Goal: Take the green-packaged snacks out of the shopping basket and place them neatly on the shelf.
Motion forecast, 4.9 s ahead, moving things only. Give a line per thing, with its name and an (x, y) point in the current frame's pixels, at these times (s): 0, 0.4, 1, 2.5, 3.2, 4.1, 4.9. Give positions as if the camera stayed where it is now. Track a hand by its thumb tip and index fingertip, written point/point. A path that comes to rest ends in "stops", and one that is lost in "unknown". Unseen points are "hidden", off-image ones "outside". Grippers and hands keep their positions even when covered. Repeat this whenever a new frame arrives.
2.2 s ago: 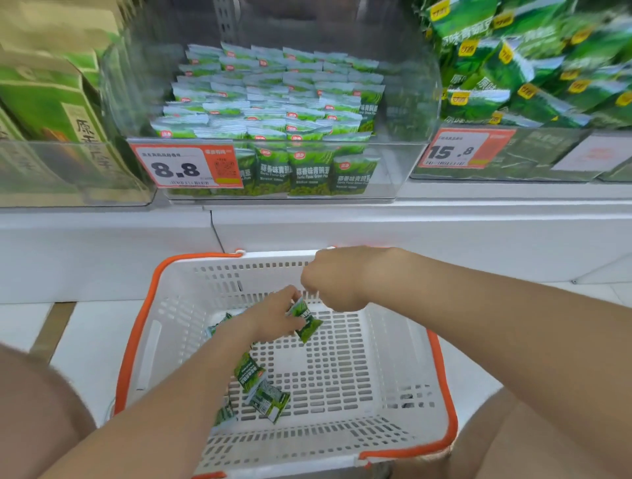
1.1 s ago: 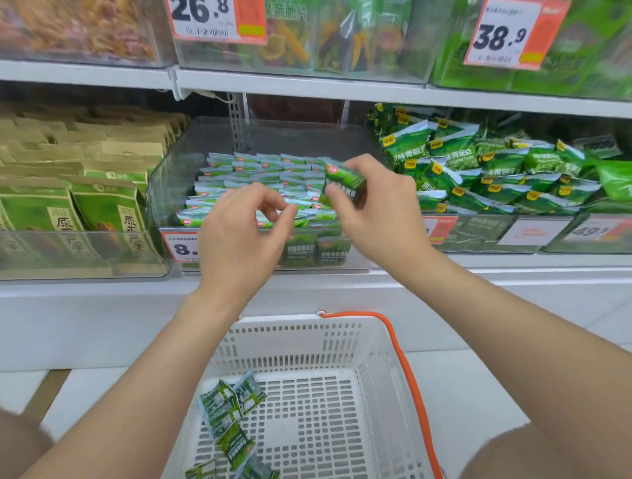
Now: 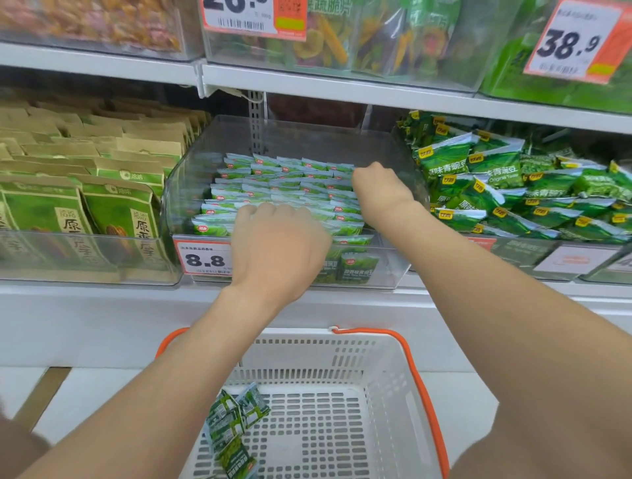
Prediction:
small green pea snack packet: (234, 458) (234, 458) (234, 458) (277, 459) (331, 374) hidden hidden
left hand: (308, 223)/(294, 239) (306, 233)/(314, 227) (244, 399)/(240, 417) (283, 465)/(282, 441) (334, 385)/(312, 346) (315, 227)/(297, 242) (319, 228)/(302, 239)
right hand: (383, 199)/(368, 188) (326, 220)/(341, 223) (327, 418)/(322, 425) (332, 413)/(325, 419) (326, 360)/(335, 361) (391, 207)/(377, 196) (381, 208)/(366, 209)

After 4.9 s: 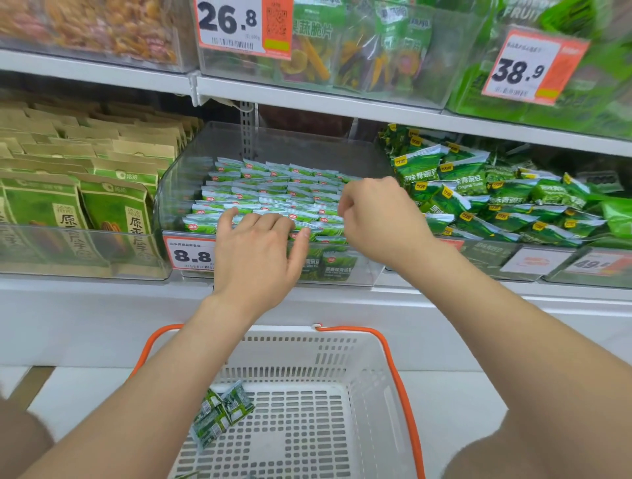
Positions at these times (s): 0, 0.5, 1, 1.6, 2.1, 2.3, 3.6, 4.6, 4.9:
small green pea snack packet: outside outside outside (280, 478) (321, 370) (327, 367) hidden hidden hidden
left hand: (302, 227)/(287, 239) (305, 371)/(310, 371) outside/(278, 472) (282, 462)/(284, 456) (299, 352)/(309, 358) (314, 356)/(316, 352) (288, 223)/(277, 234) (278, 257)/(294, 249) (252, 320)/(260, 327)
right hand: (358, 210)/(345, 211) (337, 395)/(337, 398) (327, 408)/(325, 419) (327, 397)/(317, 407) (321, 348)/(322, 346) (327, 339)/(323, 337) (364, 209)/(352, 199) (297, 268)/(295, 267) (295, 347)/(300, 355)

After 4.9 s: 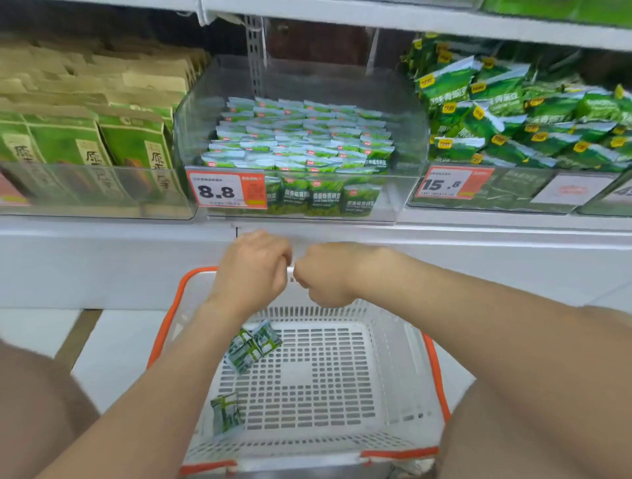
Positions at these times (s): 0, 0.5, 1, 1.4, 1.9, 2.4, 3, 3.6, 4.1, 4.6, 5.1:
small green pea snack packet: (226, 413) (226, 413) (221, 423) (260, 396) (326, 297) (357, 228) (375, 147) (375, 154) (378, 163) stops
small green pea snack packet: (242, 350) (242, 350) (242, 350) (242, 350) (242, 350) (242, 350) (242, 350) (242, 350) (242, 350) (242, 350) (234, 332)
left hand: (275, 257)/(283, 264) (235, 412)/(237, 404) (222, 421)/(231, 416) (265, 393)/(263, 396) (320, 287)/(333, 288) (339, 246)/(332, 234) (314, 224)/(322, 170) (307, 218)/(326, 165) (294, 240)/(303, 245) (247, 354)/(248, 345) (248, 370)/(243, 345)
right hand: (318, 280)/(323, 285) (300, 348)/(299, 358) (295, 344)/(293, 352) (305, 339)/(301, 348) (331, 279)/(338, 276) (342, 240)/(369, 219) (392, 147)/(395, 143) (397, 138)/(390, 132) (342, 274)/(354, 270) (301, 318)/(299, 325) (303, 315)/(301, 319)

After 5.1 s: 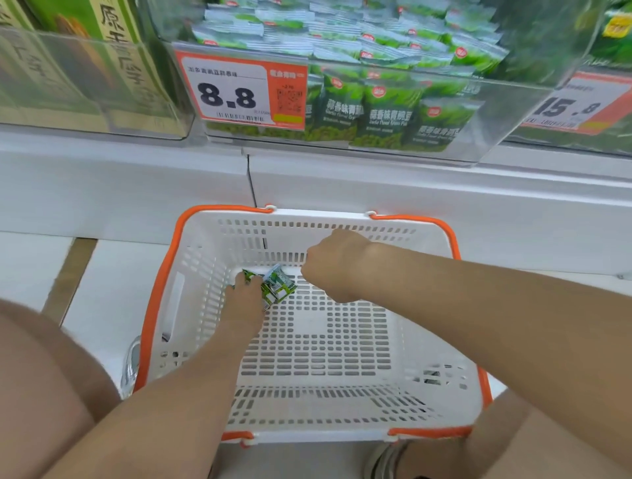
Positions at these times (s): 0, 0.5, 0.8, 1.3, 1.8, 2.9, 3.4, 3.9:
small green pea snack packet: (248, 278) (269, 280) (286, 281) (333, 284) hidden outside outside hidden
left hand: (261, 311)/(256, 285) (260, 319)/(259, 298) (247, 317)/(262, 299) (311, 261)/(321, 242) (393, 179)/(395, 153) outside (421, 46)/(449, 60) (424, 36)/(442, 58)
right hand: (332, 271)/(332, 278) (338, 269)/(339, 281) (341, 280)/(344, 288) (351, 256)/(316, 237) (375, 172)/(406, 178) outside (515, 38)/outside (498, 40)/(481, 12)

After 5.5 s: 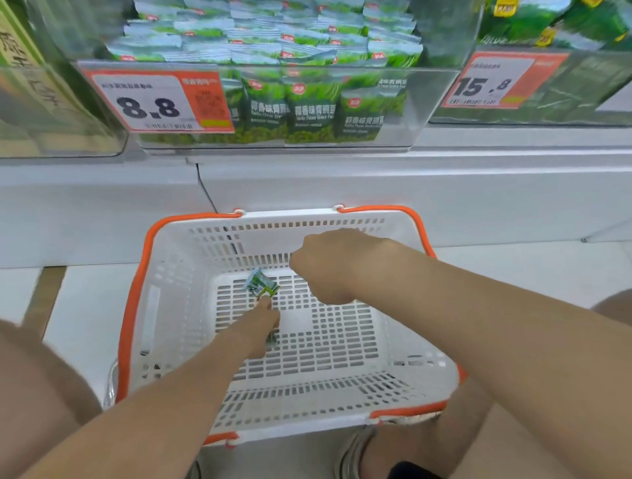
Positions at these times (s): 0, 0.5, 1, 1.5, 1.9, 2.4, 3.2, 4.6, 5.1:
small green pea snack packet: (271, 338) (332, 274) (367, 203) outside (402, 20) hidden hidden hidden hidden
small green pea snack packet: (262, 284) (262, 284) (262, 284) (262, 284) (262, 284) (262, 284) (262, 284) (280, 276) (327, 212)
left hand: (265, 343)/(275, 322) (333, 279)/(331, 266) (360, 226)/(334, 174) (351, 95)/(345, 70) (341, 119)/(365, 70) (332, 122)/(363, 72) (281, 237)/(282, 249) (285, 285)/(273, 289) (337, 187)/(334, 212)
right hand: (324, 266)/(321, 274) (337, 252)/(333, 236) (362, 205)/(355, 164) outside (448, 36)/outside (404, 44)/(396, 13) (318, 246)/(314, 251) (333, 238)/(315, 244) (328, 214)/(334, 195)

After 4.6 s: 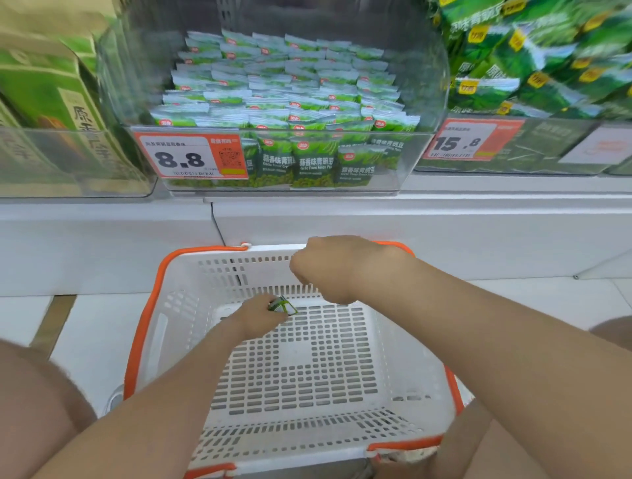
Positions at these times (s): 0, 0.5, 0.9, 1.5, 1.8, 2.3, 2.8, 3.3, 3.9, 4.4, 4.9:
small green pea snack packet: (281, 306) (329, 250) (348, 212) (472, 28) (413, 80) (410, 92) hidden hidden hidden hidden hidden
left hand: (286, 315)/(275, 319) (334, 225)/(332, 246) (323, 163)/(314, 208) (336, 104)/(354, 90) (365, 116)/(351, 141) (353, 115)/(361, 136) (343, 117)/(346, 126) (354, 128)/(346, 125) (302, 166)/(307, 98) (302, 151)/(310, 145) (283, 174)/(303, 130)
right hand: (331, 269)/(315, 276) (327, 248)/(332, 231) (334, 218)/(360, 202) (418, 69)/(442, 32) (404, 98)/(388, 64) (421, 99)/(404, 106) (413, 92)/(383, 86) (398, 99)/(382, 95) (387, 156)/(393, 152) (401, 149)/(400, 141) (366, 156)/(381, 143)

